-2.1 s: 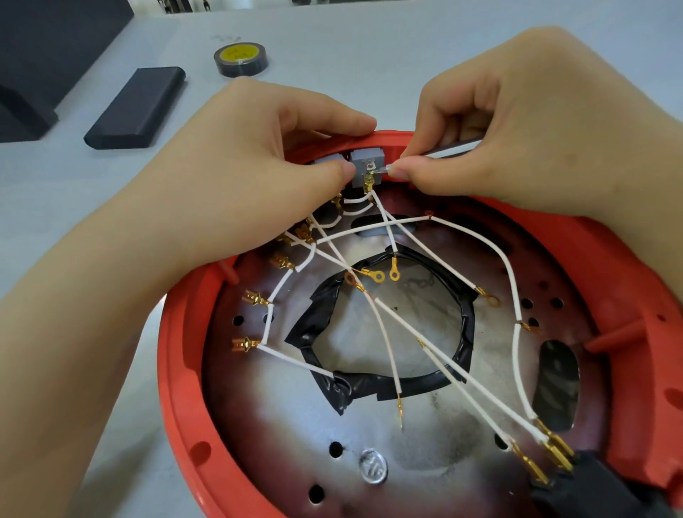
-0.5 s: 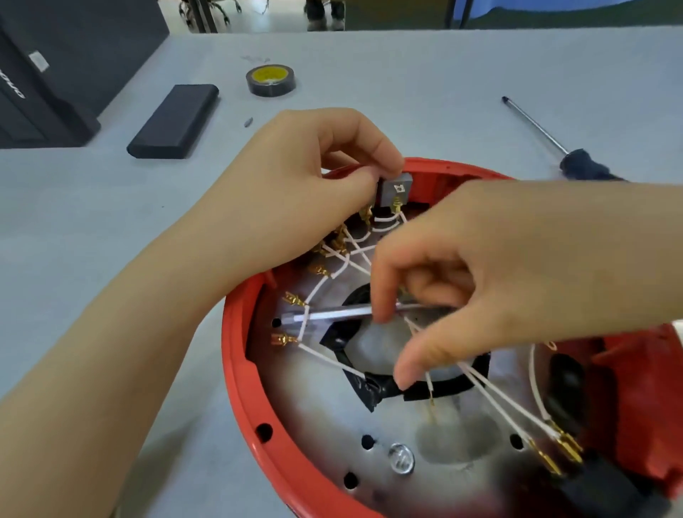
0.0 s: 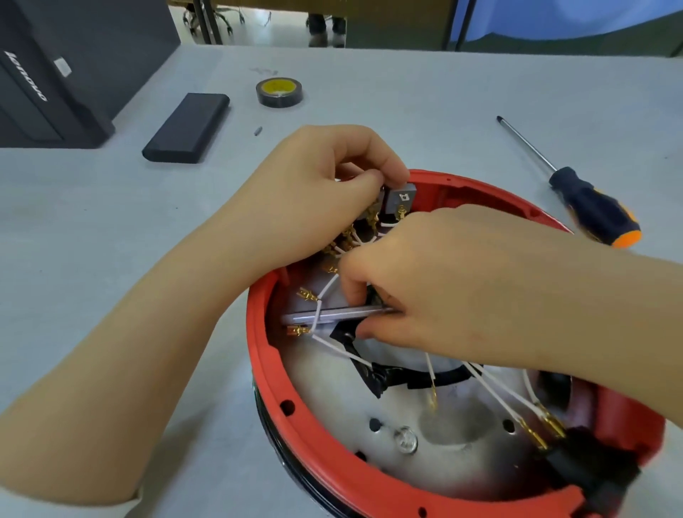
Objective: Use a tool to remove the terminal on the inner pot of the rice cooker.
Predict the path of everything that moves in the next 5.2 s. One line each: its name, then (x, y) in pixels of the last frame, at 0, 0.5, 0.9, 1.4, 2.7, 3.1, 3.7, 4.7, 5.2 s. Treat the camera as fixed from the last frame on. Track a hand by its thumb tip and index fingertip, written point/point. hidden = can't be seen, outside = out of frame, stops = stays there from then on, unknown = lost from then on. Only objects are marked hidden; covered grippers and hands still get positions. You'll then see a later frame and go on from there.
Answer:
small silver screwdriver: (365, 292) (444, 193) (460, 158) (477, 147) hidden hidden hidden (473, 138) (491, 126)

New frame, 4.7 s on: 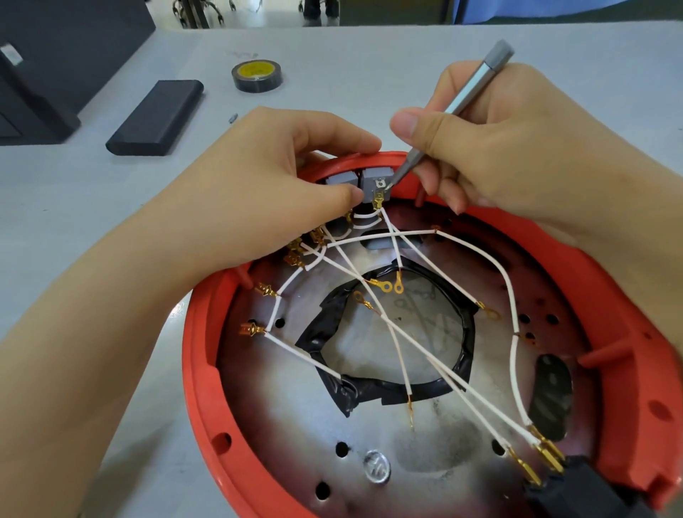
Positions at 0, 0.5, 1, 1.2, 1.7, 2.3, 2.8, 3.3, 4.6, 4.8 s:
small silver screwdriver: (454, 109) (474, 93) (452, 104) (438, 110) (436, 122) (409, 101) (423, 106) (408, 97) (419, 107) (417, 108)
red rice cooker body: (427, 358) (423, 357) (417, 367) (423, 372) (420, 376) (420, 372) (427, 374) stops
left hand: (359, 195)/(390, 148) (349, 145)/(373, 125) (360, 166)/(379, 182) (359, 167)/(377, 185) (360, 166)/(383, 181) (355, 172)/(377, 184) (356, 167)/(376, 184) (358, 167)/(378, 183) (361, 166)/(386, 178) (363, 165)/(385, 178)
right hand: (385, 111)/(424, 163) (405, 82)/(443, 123) (372, 107)/(423, 131) (369, 115)/(417, 134) (367, 135)/(416, 149) (347, 111)/(394, 143) (361, 111)/(404, 132) (350, 109)/(398, 132) (359, 109)/(404, 128) (354, 112)/(402, 133)

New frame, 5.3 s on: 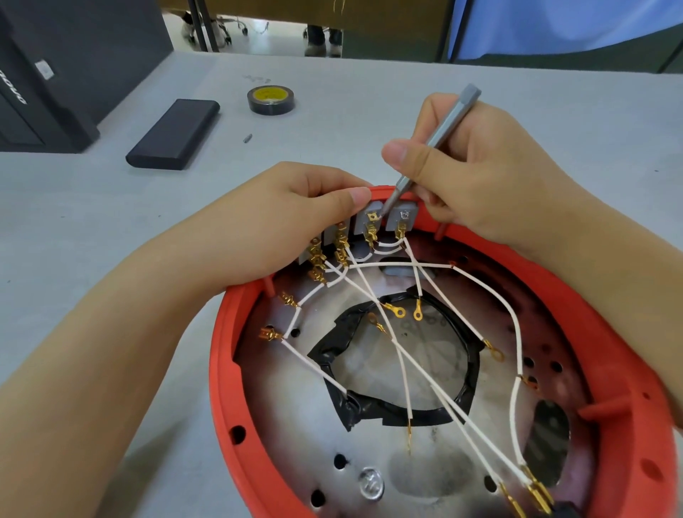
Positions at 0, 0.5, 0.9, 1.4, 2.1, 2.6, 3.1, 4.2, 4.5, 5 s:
small silver screwdriver: (434, 142) (433, 143) (423, 140) (437, 136) (436, 151) (432, 146) (436, 145) (431, 148) (432, 149) (430, 157)
right hand: (383, 137)/(422, 159) (382, 141)/(419, 164) (372, 145)/(412, 165) (384, 134)/(422, 158) (379, 146)/(423, 166) (379, 153)/(419, 168) (383, 147)/(424, 164) (376, 149)/(419, 167) (378, 151)/(420, 167) (374, 161)/(417, 179)

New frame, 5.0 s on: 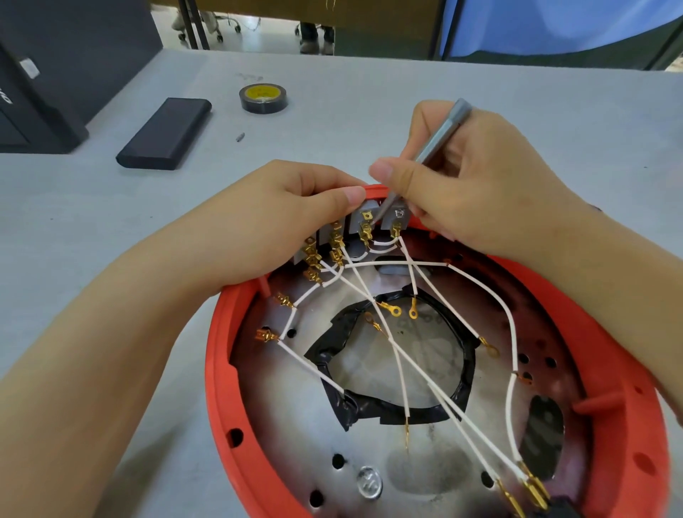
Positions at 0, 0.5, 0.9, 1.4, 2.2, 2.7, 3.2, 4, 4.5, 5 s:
small silver screwdriver: (424, 156) (429, 151) (427, 147) (428, 144) (423, 144) (421, 142) (423, 148) (466, 157) (455, 171) (457, 175)
red rice cooker body: (425, 381) (425, 380) (425, 380) (427, 380) (427, 380) (427, 381) (424, 382) (425, 396) stops
left hand: (372, 189)/(390, 203) (369, 189)/(389, 201) (371, 189)/(388, 202) (369, 188)/(388, 199) (372, 188)/(392, 200) (371, 187)/(392, 195) (369, 189)/(389, 194) (349, 196)/(372, 210) (353, 194)/(381, 208) (353, 194)/(381, 210)
right hand: (368, 160)/(411, 178) (376, 146)/(421, 167) (374, 147)/(413, 165) (377, 141)/(418, 161) (370, 145)/(410, 165) (369, 138)/(410, 162) (372, 145)/(412, 168) (404, 149)/(439, 181) (399, 164)/(435, 188) (397, 167)/(440, 191)

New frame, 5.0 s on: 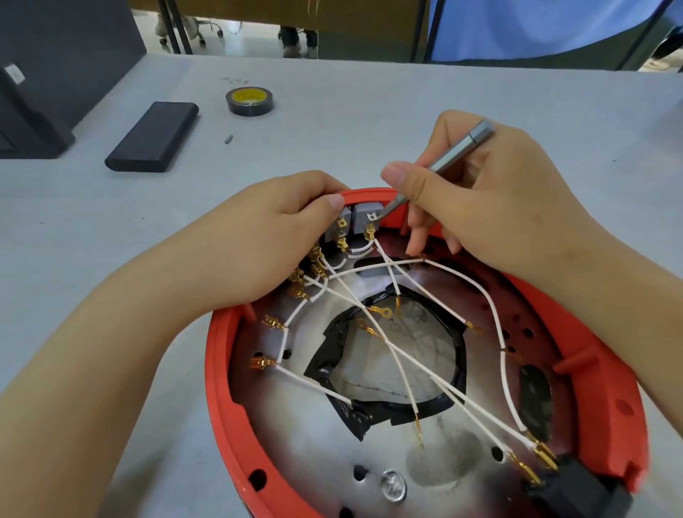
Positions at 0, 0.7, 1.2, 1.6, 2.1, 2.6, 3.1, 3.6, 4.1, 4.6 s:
small silver screwdriver: (437, 168) (432, 151) (431, 156) (427, 157) (426, 151) (427, 152) (426, 146) (434, 151) (428, 157) (458, 188)
white wire with brass terminals: (377, 246) (377, 246) (377, 246) (377, 246) (376, 249) (374, 250) (371, 249) (373, 250) (373, 263) (371, 264)
right hand: (381, 161)/(422, 183) (382, 147)/(419, 199) (382, 147)/(418, 176) (377, 148)/(411, 175) (379, 139)/(418, 173) (378, 143)/(418, 180) (382, 143)/(418, 189) (390, 139)/(422, 171) (376, 149)/(414, 182) (382, 183)/(372, 201)

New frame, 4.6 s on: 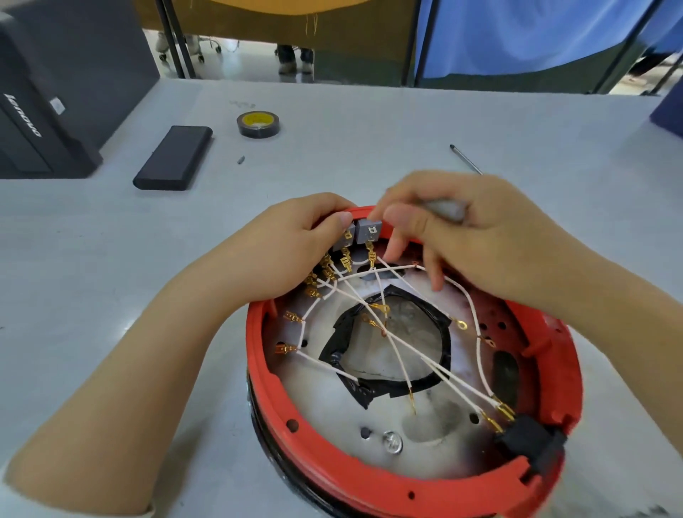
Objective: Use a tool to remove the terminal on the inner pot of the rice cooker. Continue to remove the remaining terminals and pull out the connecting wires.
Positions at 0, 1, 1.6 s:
small silver screwdriver: (440, 210) (407, 269) (442, 261)
white wire with brass terminals: (374, 269) (376, 277) (385, 280)
right hand: (382, 206)/(373, 220) (368, 299)/(395, 268) (414, 293)/(427, 275)

